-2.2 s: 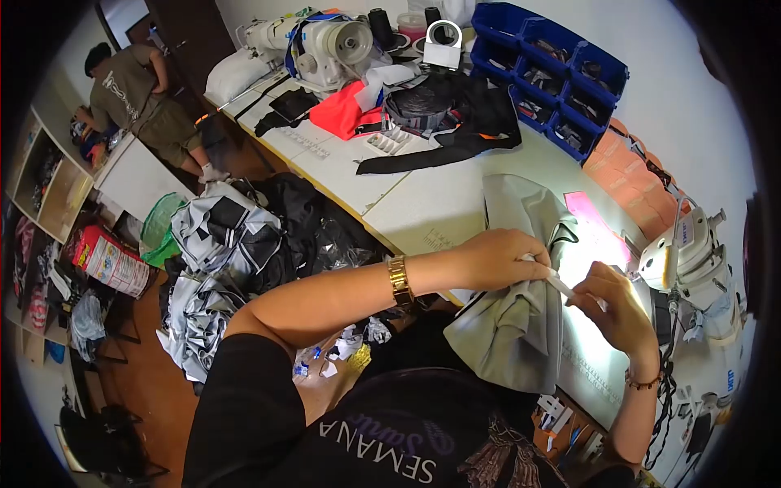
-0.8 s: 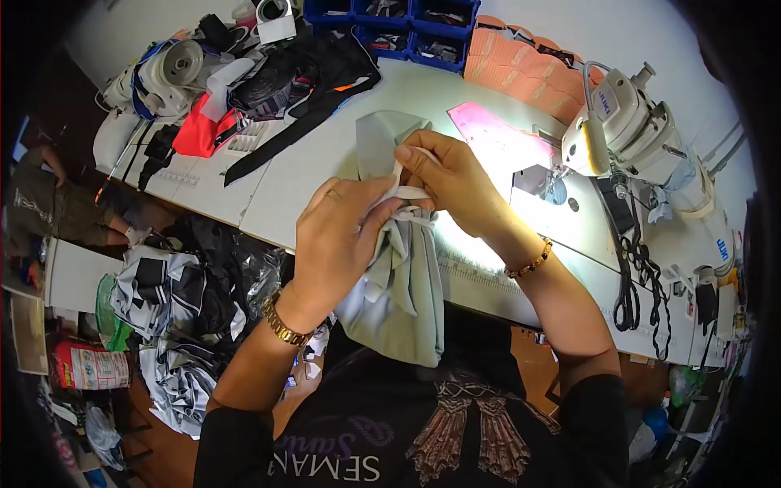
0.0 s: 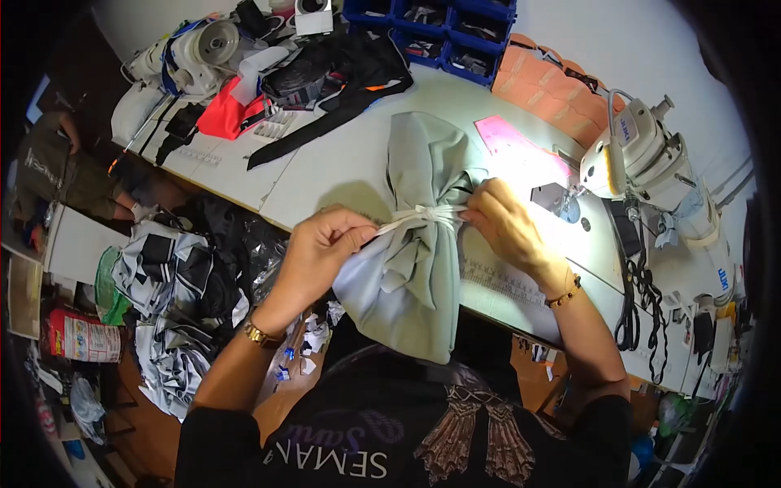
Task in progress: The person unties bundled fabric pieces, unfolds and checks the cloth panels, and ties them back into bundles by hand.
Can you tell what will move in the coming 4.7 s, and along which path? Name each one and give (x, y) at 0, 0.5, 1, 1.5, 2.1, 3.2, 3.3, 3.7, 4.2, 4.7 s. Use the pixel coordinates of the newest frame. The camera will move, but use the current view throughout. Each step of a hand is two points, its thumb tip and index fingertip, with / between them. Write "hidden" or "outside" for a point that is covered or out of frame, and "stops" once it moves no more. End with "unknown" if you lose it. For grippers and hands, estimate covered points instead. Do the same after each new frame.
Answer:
small tied gray fabric bundle: (417, 232) (382, 222) (184, 373) (162, 472) hidden hidden hidden hidden hidden hidden
left hand: (370, 232)/(374, 233) (393, 252)/(344, 199) (175, 382)/(162, 371) (119, 397)/(116, 396) (84, 238)/(85, 235) (131, 244)/(129, 249) (137, 251)/(133, 260) (147, 216)/(145, 215) (154, 240)/(151, 247) (143, 251)/(144, 250)
right hand: (462, 220)/(469, 208) (404, 245)/(406, 202) (365, 275)/(350, 269) (362, 271)/(353, 271) (354, 259)/(346, 257) (341, 241)/(323, 221) (341, 243)/(323, 222) (339, 245)/(323, 223) (341, 245)/(324, 223) (337, 240)/(322, 219)

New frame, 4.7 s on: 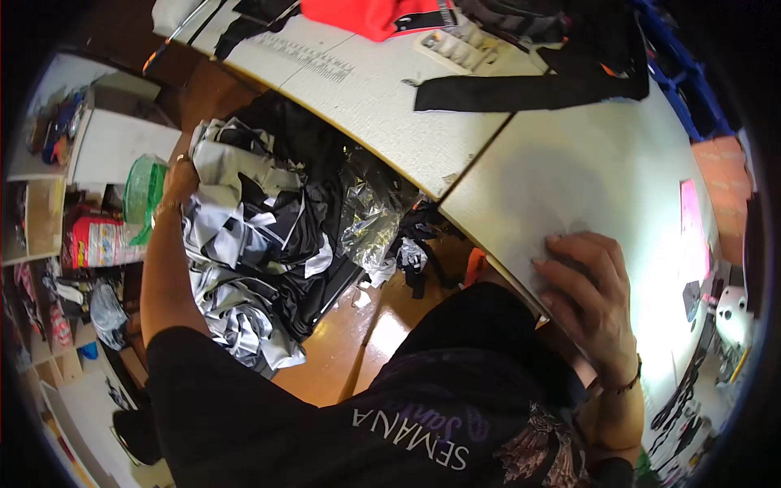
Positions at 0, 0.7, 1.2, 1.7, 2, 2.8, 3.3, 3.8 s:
large gray and black fabric bundle: (238, 189) (152, 195) (627, 224) (633, 205) (658, 264) (678, 286) (706, 309) (655, 231)
left hand: (187, 168)/(189, 165) (75, 138)/(80, 152) (700, 172)/(674, 165) unknown
right hand: (548, 295)/(548, 267) (550, 281)/(551, 258) (701, 286)/(685, 226) (702, 285)/(695, 251) (698, 280)/(690, 242) (633, 403)/(674, 342) (683, 371)/(708, 355) (678, 293)/(694, 281)

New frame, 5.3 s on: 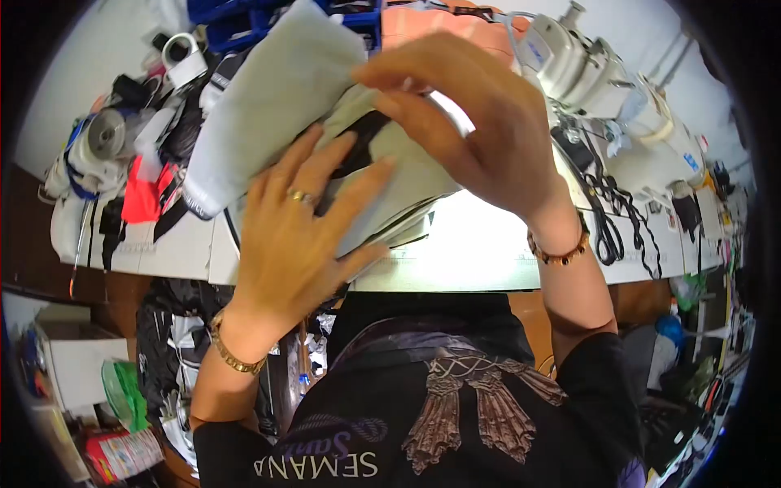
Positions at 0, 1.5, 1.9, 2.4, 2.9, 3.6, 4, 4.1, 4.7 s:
large gray and black fabric bundle: (323, 140) (328, 132) (306, 160) (277, 168) (295, 151) (345, 121) (316, 139) (316, 143) (294, 137)
left hand: (364, 240)/(370, 173) (264, 206)/(253, 143) (229, 192)/(226, 152) (270, 232)/(246, 216) (238, 188)/(220, 225) (261, 77)/(259, 90) (381, 98)/(367, 61) (373, 93)/(357, 69) (284, 117)/(292, 95)
right hand: (383, 101)/(369, 75) (384, 305)/(365, 289) (414, 235)/(387, 232) (295, 187)/(281, 178) (293, 154)/(301, 156) (398, 71)/(380, 71) (398, 80)/(388, 65) (393, 83)/(383, 67) (316, 137)/(323, 104)

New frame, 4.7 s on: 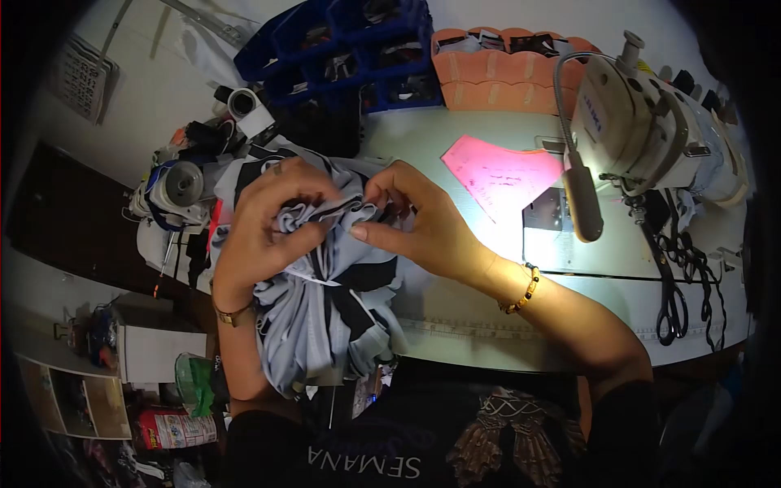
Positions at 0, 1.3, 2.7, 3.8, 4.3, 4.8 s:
large gray and black fabric bundle: (320, 268) (316, 267) (317, 238) (333, 228) stops
gray cloth panel with black trim: hidden hidden (204, 182) (530, 348) (526, 327) (527, 354)
left hand: (324, 223)/(328, 203) (291, 201)/(288, 188) (169, 169)/(170, 144) (475, 351)/(489, 296) (543, 319)/(545, 310) (514, 285)/(520, 264)
right hand: (358, 236)/(365, 199) (375, 192)/(380, 183) (316, 261)/(282, 255) (615, 358)/(617, 339) (619, 352)/(627, 329) (605, 345)/(612, 316)

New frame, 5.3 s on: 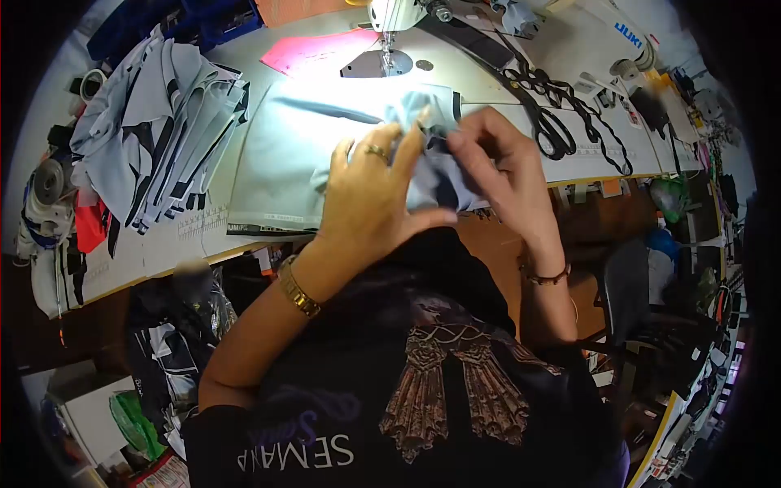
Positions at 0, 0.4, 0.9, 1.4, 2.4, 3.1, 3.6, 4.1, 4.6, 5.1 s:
large gray and black fabric bundle: (159, 122) (159, 122) (159, 122) (159, 122) (159, 122) (159, 122) (159, 122) (159, 122) (159, 122) (121, 144)
gray cloth panel with black trim: (342, 152) (311, 148) (353, 159) (348, 154) (321, 154) (259, 177) (278, 205) (150, 114) (161, 117) (164, 116)
left hand: (446, 215)/(422, 129) (128, 119)/(117, 114) (292, 228)/(298, 201) (264, 131)/(253, 137) (374, 216)/(389, 176) (292, 268)/(316, 265) (273, 261)/(268, 216) (84, 131)/(113, 100) (139, 102)/(139, 91) (109, 86)/(110, 96)
right hand: (451, 144)/(455, 144) (422, 160)/(421, 144) (417, 219)/(416, 184) (434, 101)/(436, 91) (471, 155)/(467, 113) (355, 168)/(298, 186) (287, 157)/(261, 139) (156, 89)/(184, 32) (139, 114)/(109, 106) (123, 96)/(116, 98)

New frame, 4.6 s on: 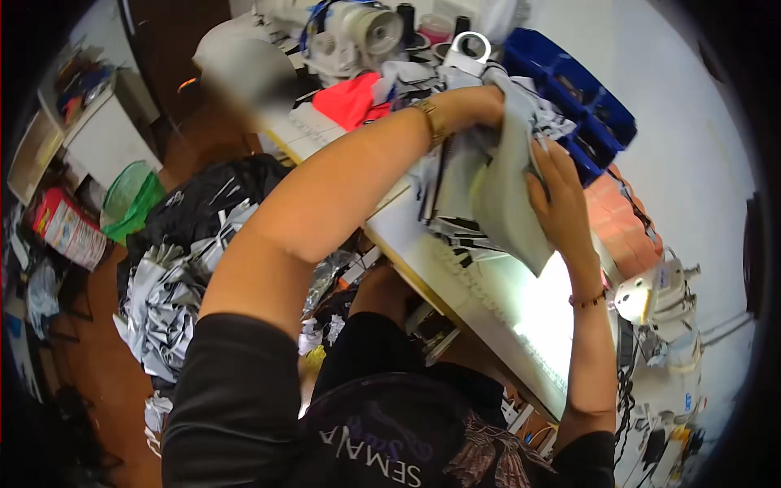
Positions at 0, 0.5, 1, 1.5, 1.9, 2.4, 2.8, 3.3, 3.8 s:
large gray and black fabric bundle: (470, 165) (487, 155) (469, 141) (463, 145) stops
gray cloth panel with black trim: (515, 183) (527, 196) hidden hidden hidden hidden hidden hidden hidden
small rolled gray fabric bundle: hidden hidden hidden (135, 316) (145, 298) (98, 298) (136, 340) (301, 376) (282, 382)
left hand: (505, 136)/(508, 127) (541, 125)/(525, 121) (531, 137)/(530, 127) (224, 267)/(210, 255) (160, 310)/(134, 292) (81, 273)/(99, 271) (140, 283)/(165, 269) (235, 353)/(241, 353) (243, 374)/(244, 372)
right hand: (532, 179)/(534, 142) (526, 135)/(518, 123) (520, 111)/(518, 93) (544, 121)/(539, 105) (551, 188)/(541, 168) (242, 316)/(231, 313) (220, 338)/(221, 306) (354, 371)/(357, 359) (357, 358)/(356, 343)

